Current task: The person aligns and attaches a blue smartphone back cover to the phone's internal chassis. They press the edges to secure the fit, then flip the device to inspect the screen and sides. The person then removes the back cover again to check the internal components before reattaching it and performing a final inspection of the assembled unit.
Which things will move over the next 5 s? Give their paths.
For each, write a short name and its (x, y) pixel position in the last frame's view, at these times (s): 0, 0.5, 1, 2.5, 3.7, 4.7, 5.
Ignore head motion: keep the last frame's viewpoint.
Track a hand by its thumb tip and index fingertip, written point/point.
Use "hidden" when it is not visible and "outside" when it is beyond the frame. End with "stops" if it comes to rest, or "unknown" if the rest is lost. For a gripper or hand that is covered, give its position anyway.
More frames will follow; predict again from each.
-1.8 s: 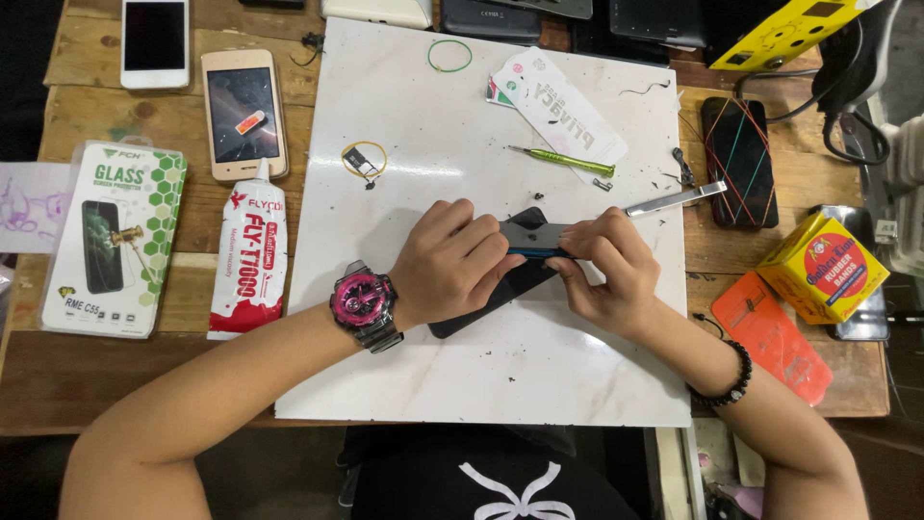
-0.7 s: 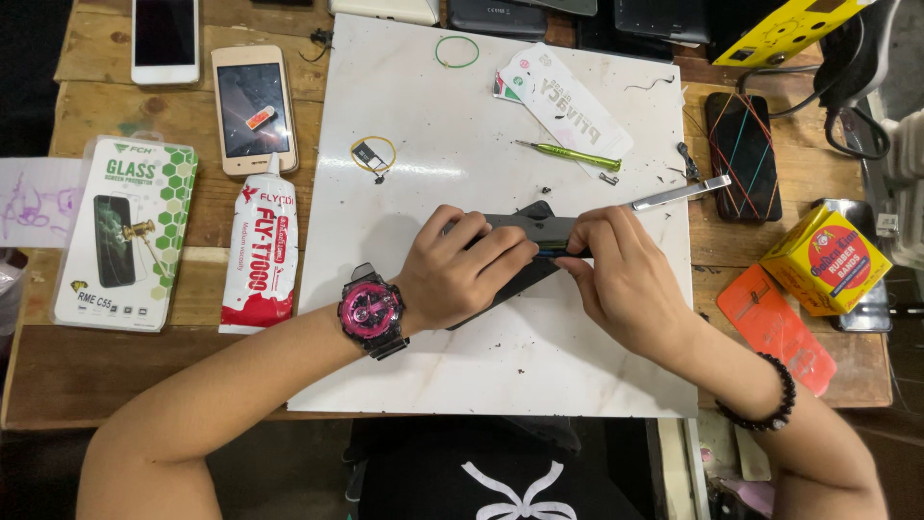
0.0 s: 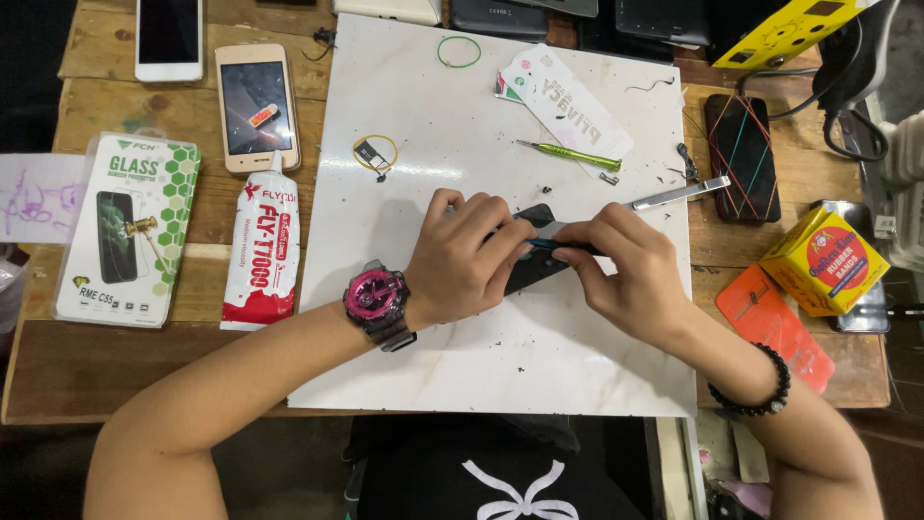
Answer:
blue-framed smartphone with black screen: (537, 241) (536, 237) (535, 241) (518, 245) (502, 257) (494, 253) (492, 236)
left hand: (524, 243)/(525, 235) (523, 239)/(532, 223) (521, 240)/(519, 232) (452, 253)/(476, 225) (443, 222)/(442, 228) (463, 253)/(442, 223) (474, 313)/(447, 199)
right hand: (565, 252)/(564, 238) (583, 248)/(559, 218) (581, 255)/(577, 224) (557, 242)/(544, 203) (540, 226)/(533, 217) (565, 221)/(558, 216) (544, 184)/(538, 190)

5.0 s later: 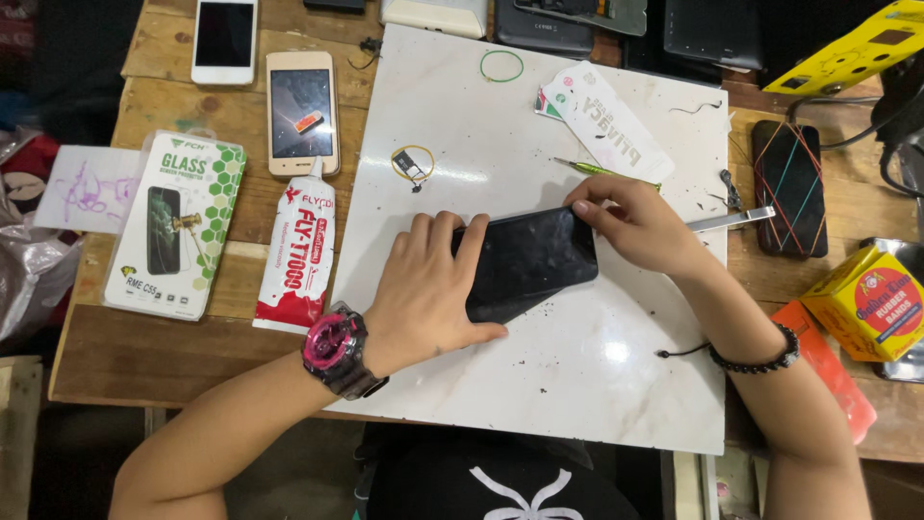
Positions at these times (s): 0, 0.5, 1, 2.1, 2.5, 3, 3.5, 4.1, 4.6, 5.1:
blue-framed smartphone with black screen: (520, 257) (518, 275) (538, 263) (519, 299) (542, 340) (567, 362) (573, 381) (565, 372) (568, 368) (560, 362)
blue phone back cover with black inner side: (505, 311) hidden hidden (557, 322) (565, 336) (623, 356) (665, 387) (615, 354) (638, 362) (627, 354)
left hand: (497, 332)/(479, 219) (472, 342)/(473, 247) (476, 319)/(525, 217) (490, 386)/(573, 312) (512, 405)/(578, 331) (524, 429)/(576, 346) (526, 443)/(575, 339) (510, 434)/(578, 359) (513, 444)/(579, 343) (518, 435)/(573, 328)
right hand: (576, 208)/(569, 213) (572, 314)/(544, 222) (594, 329)/(558, 202) (605, 273)/(603, 253) (615, 291)/(613, 263) (635, 328)/(633, 304) (658, 376)/(657, 340) (635, 315)/(647, 288) (640, 315)/(645, 295) (665, 330)/(662, 320)

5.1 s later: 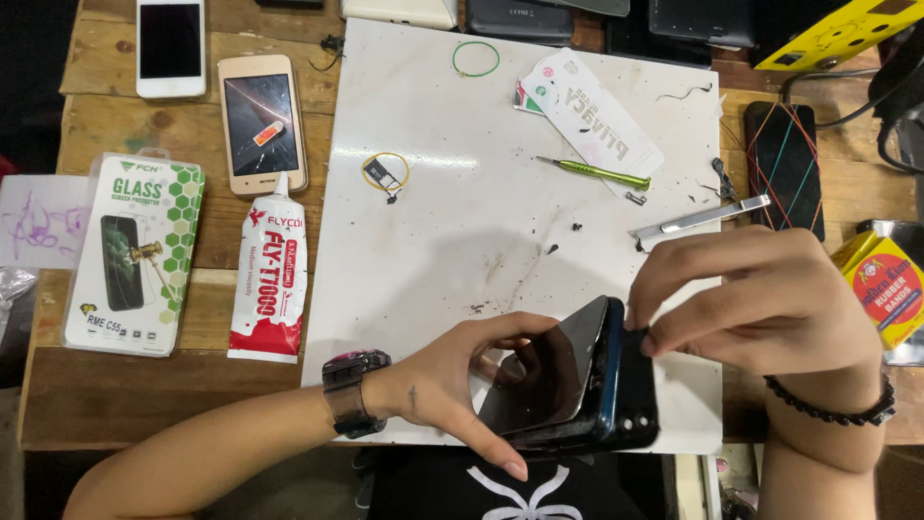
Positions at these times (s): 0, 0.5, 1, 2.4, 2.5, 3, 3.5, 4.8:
blue phone back cover with black inner side: (624, 407) (603, 412) (603, 416) (595, 416) (598, 416) (620, 416) (625, 419) (619, 434)
right hand: (664, 360)/(660, 347) (680, 356)/(667, 354) (652, 356)/(650, 341) (661, 352)/(674, 344) (659, 351)/(669, 343) (647, 373)/(633, 354) (655, 367)/(636, 353) (651, 367)/(633, 370)

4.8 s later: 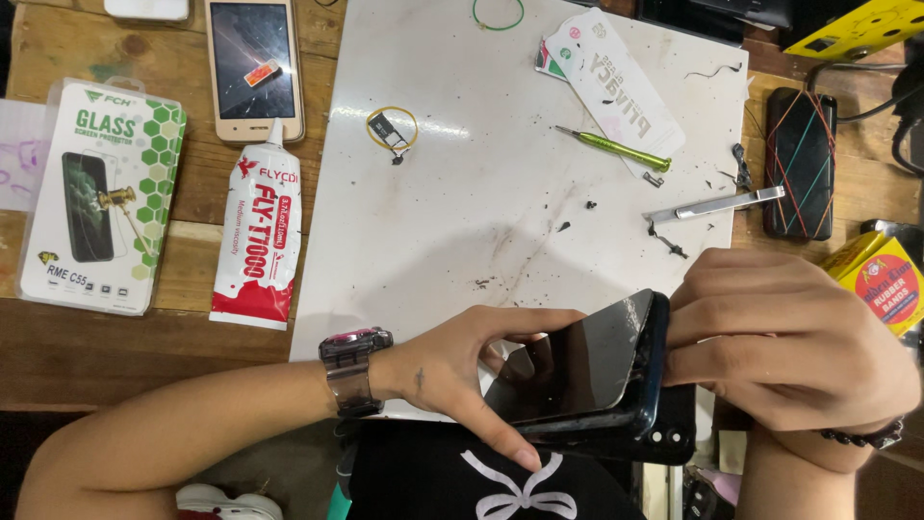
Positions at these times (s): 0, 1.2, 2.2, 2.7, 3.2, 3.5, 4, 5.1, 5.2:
blue-framed smartphone with black screen: (580, 370) (508, 278) (530, 307) (545, 303) (550, 307) (551, 311) (553, 316) (555, 323) (554, 324)
blue phone back cover with black inner side: (650, 429) (543, 294) (566, 312) (572, 321) (631, 381) (625, 374) (638, 387) (658, 383) (650, 386)
left hand: (515, 458)/(586, 326) (505, 309)/(575, 308) (535, 361)/(575, 335) (531, 353)/(575, 325) (529, 373)/(578, 329) (526, 378)/(580, 335) (528, 386)/(585, 334) (526, 400)/(586, 340) (526, 402)/(592, 331)
right hand: (694, 365)/(677, 367) (606, 235)/(619, 188) (611, 269)/(622, 214) (634, 294)/(659, 256) (735, 347)/(748, 351) (742, 334)/(746, 338) (765, 339)/(748, 366) (784, 361)/(778, 364) (787, 354)/(776, 344)

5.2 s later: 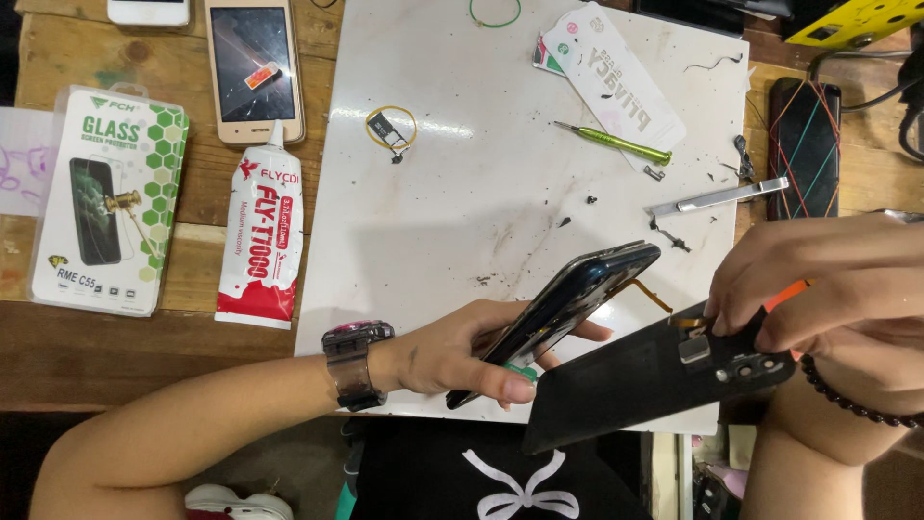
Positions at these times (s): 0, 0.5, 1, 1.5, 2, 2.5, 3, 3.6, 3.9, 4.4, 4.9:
blue-framed smartphone with black screen: (553, 318) (557, 324) (562, 333) (581, 357) (586, 355) stops
blue phone back cover with black inner side: (650, 378) (635, 380) (633, 382) (630, 388) (619, 382) (630, 392) (631, 399) stops
left hand: (525, 396)/(591, 325) (525, 400)/(600, 320) (536, 413)/(585, 319) (535, 430)/(595, 319) (539, 429)/(596, 314) (539, 429)/(594, 312) (539, 433)/(598, 317) (538, 431)/(596, 321) (539, 433)/(598, 322) (539, 429)/(599, 320) (539, 422)/(598, 320)
right hand: (787, 344)/(776, 334) (770, 321)/(749, 340) (769, 328)/(750, 350) (754, 333)/(738, 345) (750, 332)/(713, 345) (745, 364)/(716, 357) (736, 373)/(726, 369) (757, 335)/(725, 350) (738, 346)/(715, 355) (738, 337)/(719, 353) (747, 355)/(728, 357)

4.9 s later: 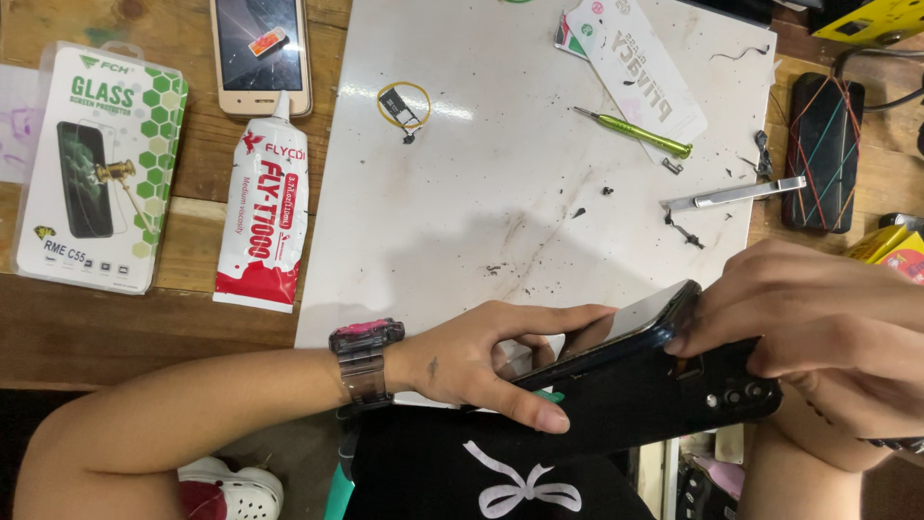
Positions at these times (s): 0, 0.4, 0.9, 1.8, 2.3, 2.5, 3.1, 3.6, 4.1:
blue-framed smartphone with black screen: (601, 347) (601, 345) (579, 327) (575, 318) (576, 316) (577, 315) (577, 317) (568, 321) (539, 272)
blue phone back cover with black inner side: (650, 402) (660, 405) (668, 370) (658, 368) (652, 380) (662, 397) (651, 386) (603, 323) (567, 292)
left hand: (553, 423)/(612, 316) (551, 426)/(611, 315) (552, 404)/(600, 299) (554, 390)/(599, 317) (552, 388)/(602, 329) (553, 386)/(609, 307) (551, 391)/(607, 312) (547, 382)/(605, 322) (537, 321)/(580, 322)
right hand: (772, 361)/(756, 364) (765, 355)/(758, 366) (790, 357)/(800, 358) (773, 344)/(771, 335) (801, 363)/(778, 374) (818, 405)/(781, 392) (805, 376)/(776, 375) (680, 283)/(707, 248) (622, 226)/(662, 174)

